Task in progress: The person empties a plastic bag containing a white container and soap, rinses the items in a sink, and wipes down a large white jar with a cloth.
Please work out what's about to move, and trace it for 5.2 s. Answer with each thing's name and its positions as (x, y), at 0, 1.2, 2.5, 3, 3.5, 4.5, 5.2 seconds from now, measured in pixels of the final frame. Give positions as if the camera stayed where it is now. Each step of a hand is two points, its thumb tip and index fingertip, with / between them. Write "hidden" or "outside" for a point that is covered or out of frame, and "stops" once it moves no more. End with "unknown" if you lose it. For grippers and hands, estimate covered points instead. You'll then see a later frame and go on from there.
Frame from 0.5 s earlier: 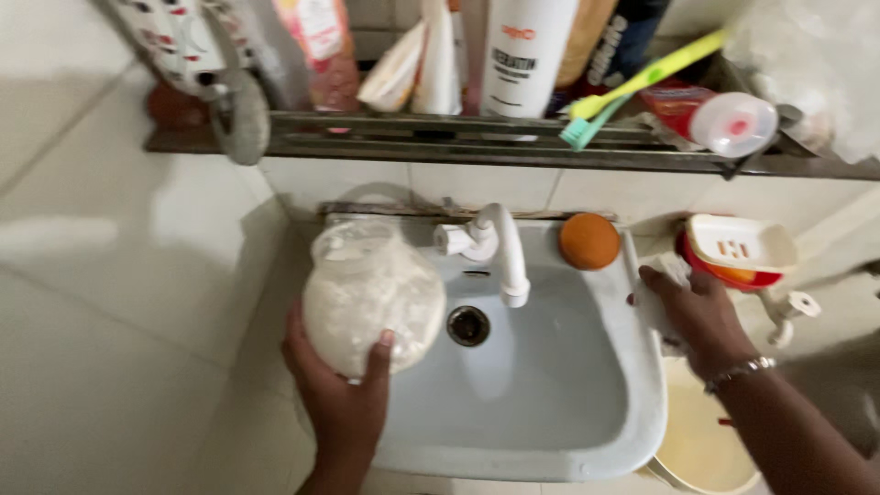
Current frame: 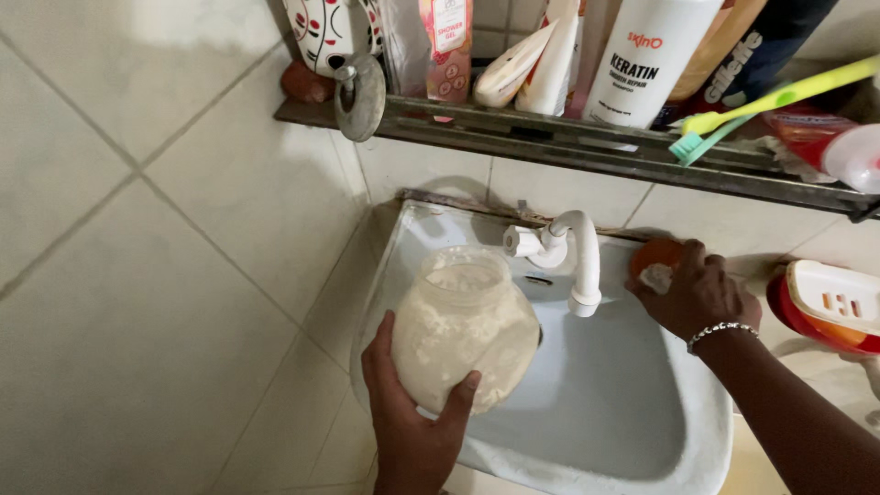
large translucent white jar: (465, 334) (627, 490) outside outside outside outside outside
orange jar lid: (659, 261) (691, 441) outside outside outside outside outside
white mesh scrubbing cloth: (657, 278) (759, 464) outside outside outside outside outside
left hand: (475, 375)/(389, 314) outside/(577, 402) outside/(685, 443) outside/(618, 479) outside outside outside
right hand: (627, 286)/(688, 253) outside/(678, 366) outside/(777, 412) outside/(696, 419) outside/(579, 468) outside outside

